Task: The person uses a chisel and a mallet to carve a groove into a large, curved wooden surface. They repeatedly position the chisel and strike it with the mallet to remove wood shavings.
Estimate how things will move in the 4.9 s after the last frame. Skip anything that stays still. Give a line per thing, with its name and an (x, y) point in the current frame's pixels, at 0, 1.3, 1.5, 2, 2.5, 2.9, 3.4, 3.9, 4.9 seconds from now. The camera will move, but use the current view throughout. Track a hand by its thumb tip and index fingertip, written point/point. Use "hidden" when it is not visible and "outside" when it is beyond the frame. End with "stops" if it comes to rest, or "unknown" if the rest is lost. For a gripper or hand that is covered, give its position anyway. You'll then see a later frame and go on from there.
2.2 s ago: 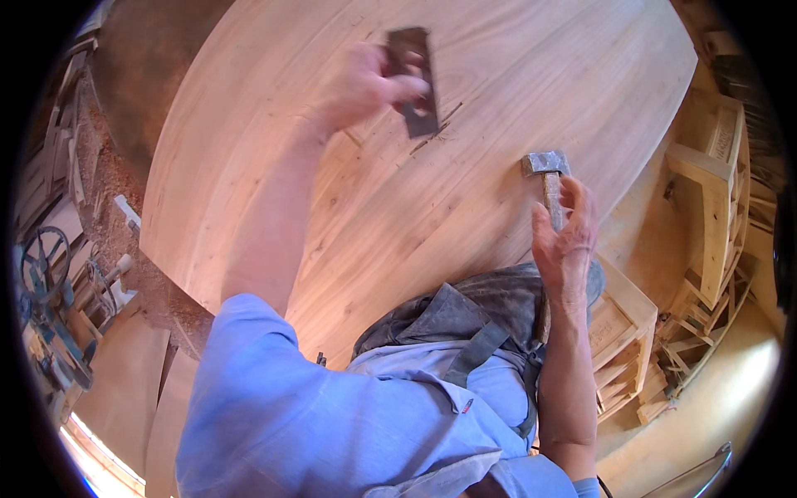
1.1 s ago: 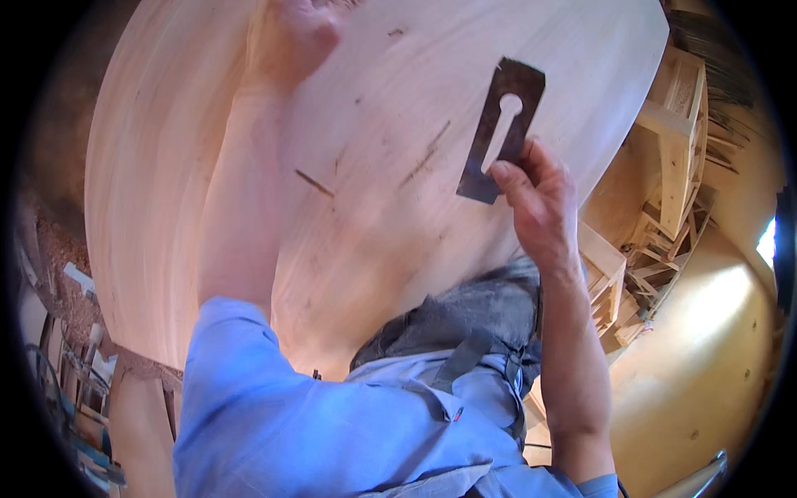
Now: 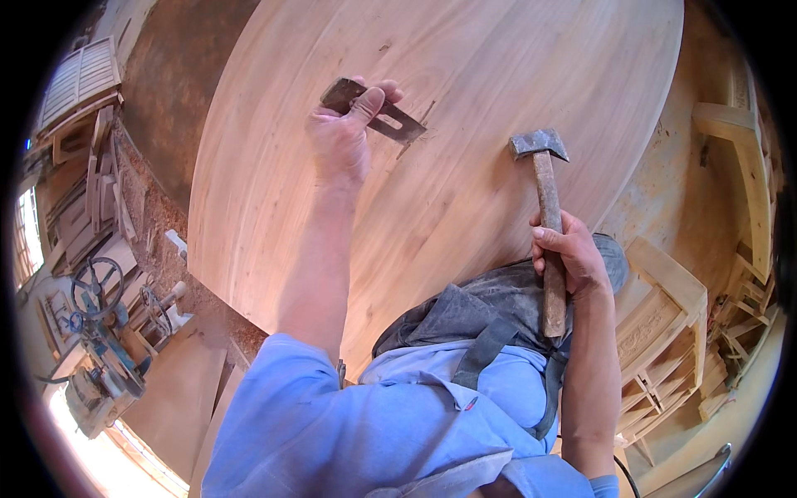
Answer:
slotted steel plane blade (chisel): (375, 112) (376, 124) (384, 126) (385, 126) (394, 137) (403, 147) (392, 149) (366, 136) (394, 160)
wooden-handled hatchet: (547, 199) (520, 166) (516, 169) (511, 165) (516, 162) (508, 146) (443, 168) (539, 213) (498, 190)
left hand: (379, 93)/(367, 77) (385, 118)/(387, 107) (392, 119)/(394, 108) (395, 119)/(396, 106) (405, 135)/(403, 119) (411, 144)/(413, 133) (403, 138)/(406, 124) (378, 130)/(379, 116) (403, 152)/(404, 139)
right hand: (535, 227)/(536, 222) (517, 230)/(528, 221) (516, 231)/(529, 227) (514, 230)/(526, 223) (519, 231)/(531, 219) (518, 222)/(531, 212) (494, 228)/(507, 217) (529, 259)/(540, 252) (499, 239)/(511, 230)

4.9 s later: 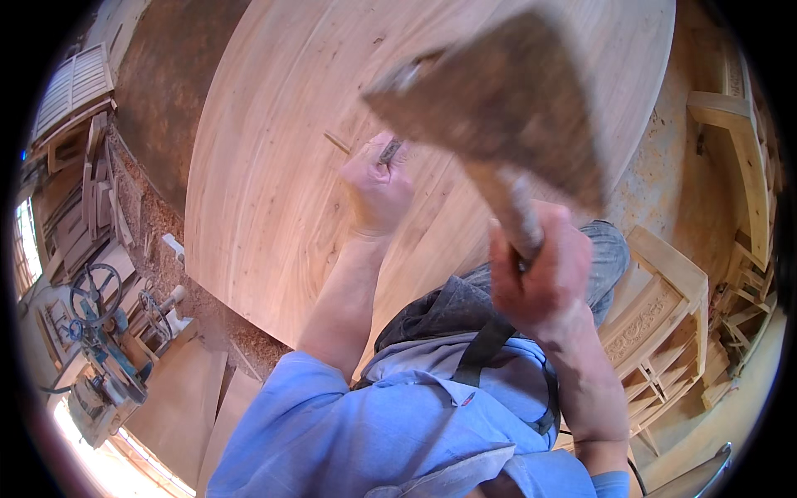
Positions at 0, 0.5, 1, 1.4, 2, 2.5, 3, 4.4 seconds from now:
slotted steel plane blade (chisel): (390, 151) (356, 137) (375, 131) (381, 142) (374, 121) (385, 117) (386, 113) (393, 98)
wooden-handled hatchet: (498, 174) (526, 144) (505, 157) (425, 147) (545, 175) (519, 163) (519, 161) (509, 138)
left hand: (399, 143)/(400, 130) (365, 128)/(365, 117) (388, 127)/(388, 114) (394, 136)/(395, 127) (385, 114)/(385, 103) (399, 109)/(398, 96) (399, 105)/(398, 95) (404, 95)/(404, 90)
right hand: (500, 225)/(512, 215) (512, 218)/(529, 205) (501, 228)/(517, 215) (482, 215)/(491, 202) (526, 231)/(537, 225) (514, 229)/(527, 219) (512, 228)/(526, 217) (514, 213)/(533, 203)

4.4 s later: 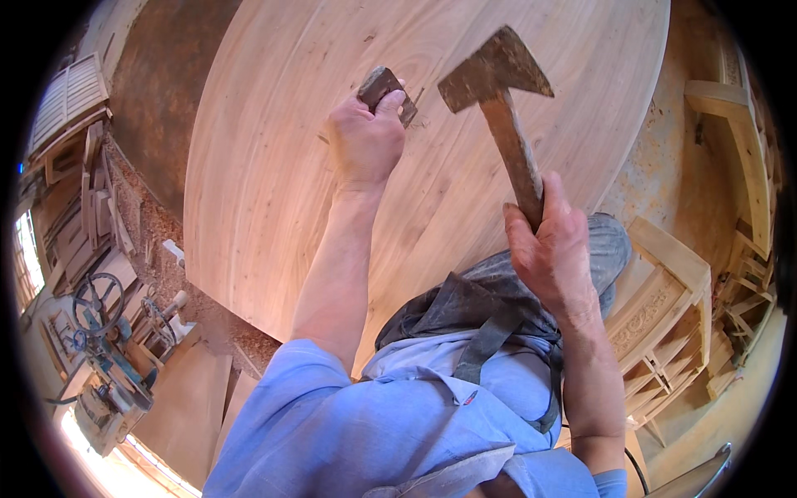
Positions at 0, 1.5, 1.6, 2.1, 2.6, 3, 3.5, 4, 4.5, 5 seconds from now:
slotted steel plane blade (chisel): (387, 96) (371, 104) (370, 109) (366, 117) (373, 121) (376, 128) (371, 123) (359, 113) (370, 117) (376, 125)
wooden-handled hatchet: (506, 133) (504, 128) (512, 152) (506, 122) (487, 121) (428, 129) (517, 185) (517, 189) (489, 132) (423, 122)
left hand: (398, 92)/(398, 87) (380, 99)/(384, 92) (377, 105)/(381, 98) (378, 110)/(380, 102) (385, 116)/(386, 105) (392, 128)/(390, 120) (374, 112)/(378, 103) (362, 98)/(359, 87) (380, 110)/(384, 102) (387, 120)/(393, 111)
right hand: (513, 209)/(532, 199) (515, 189)/(525, 180) (516, 207)/(527, 198) (506, 210)/(524, 195) (495, 215)/(516, 199) (489, 214)/(498, 209) (520, 242)/(532, 230) (518, 244)/(528, 230) (499, 222)/(515, 211) (482, 196)/(494, 183)

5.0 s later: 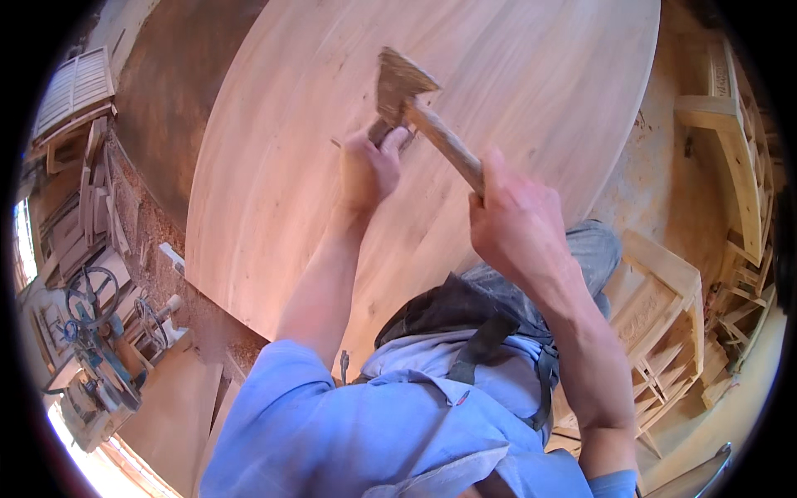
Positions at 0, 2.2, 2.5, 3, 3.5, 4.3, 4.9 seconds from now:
slotted steel plane blade (chisel): (386, 133) (381, 129) (379, 144) (329, 106) (390, 120) (392, 127) (415, 140)
wooden-handled hatchet: (433, 129) (503, 149) (404, 143) (535, 205) (522, 198) (443, 128) (523, 184)
left hand: (396, 129)/(402, 121) (396, 128)/(394, 109) (407, 138)/(410, 121) (353, 93)/(362, 84) (405, 116)/(407, 101) (414, 123)/(416, 112) (424, 127)/(433, 116)
right hand: (484, 197)/(494, 185) (502, 216)/(514, 205) (470, 194)/(481, 182) (533, 252)/(545, 245) (521, 246)/(532, 235) (498, 200)/(506, 191) (526, 238)/(539, 230)

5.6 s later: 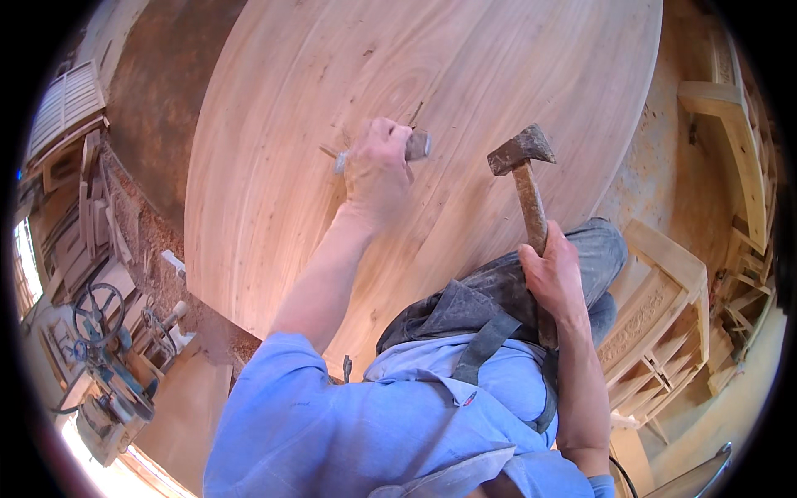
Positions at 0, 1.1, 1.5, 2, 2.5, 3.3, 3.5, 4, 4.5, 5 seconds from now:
slotted steel plane blade (chisel): (392, 152) (375, 103) (385, 113) (376, 128) (377, 130) (381, 118) (366, 106) (358, 80) (362, 84) (379, 80)
wooden-handled hatchet: (529, 197) (522, 197) (522, 190) (514, 133) (500, 155) (447, 129) (497, 164) (530, 197) (530, 193) (532, 191)
left hand: (399, 152)/(410, 137) (385, 81)/(384, 66) (401, 99)/(400, 85) (388, 116)/(381, 102) (389, 113)/(385, 100) (390, 105)/(394, 97) (371, 84)/(370, 77) (386, 82)/(380, 79) (384, 89)/(384, 79) (386, 60)/(386, 42)
right hand: (528, 246)/(539, 239) (522, 244)/(535, 234) (524, 245)/(537, 232) (521, 224)/(540, 212) (510, 231)/(529, 220) (495, 200)/(506, 188) (512, 225)/(522, 211) (519, 231)/(524, 230) stops

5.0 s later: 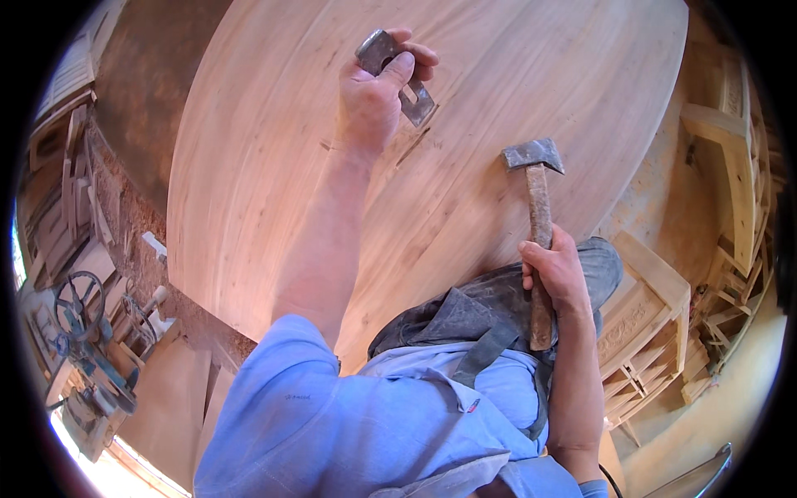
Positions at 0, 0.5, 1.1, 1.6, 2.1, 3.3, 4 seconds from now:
slotted steel plane blade (chisel): (396, 77) (398, 78) (401, 79) (411, 81) (415, 75) (408, 80) (408, 87)
wooden-handled hatchet: (539, 208) (538, 207) (534, 208) (577, 121) (524, 57) (537, 161) (460, 104)
left hand: (407, 55)/(409, 35) (416, 76)/(418, 55) (420, 76)/(422, 60) (427, 86)/(432, 73) (431, 80)/(440, 71) (422, 88)/(428, 79) (419, 92)/(425, 89)
right hand: (523, 243)/(531, 246) (522, 245)/(529, 245) (518, 242)/(525, 241) (558, 207)/(574, 198) (545, 171)/(563, 155) (535, 236)/(551, 228) (516, 187)/(532, 171)

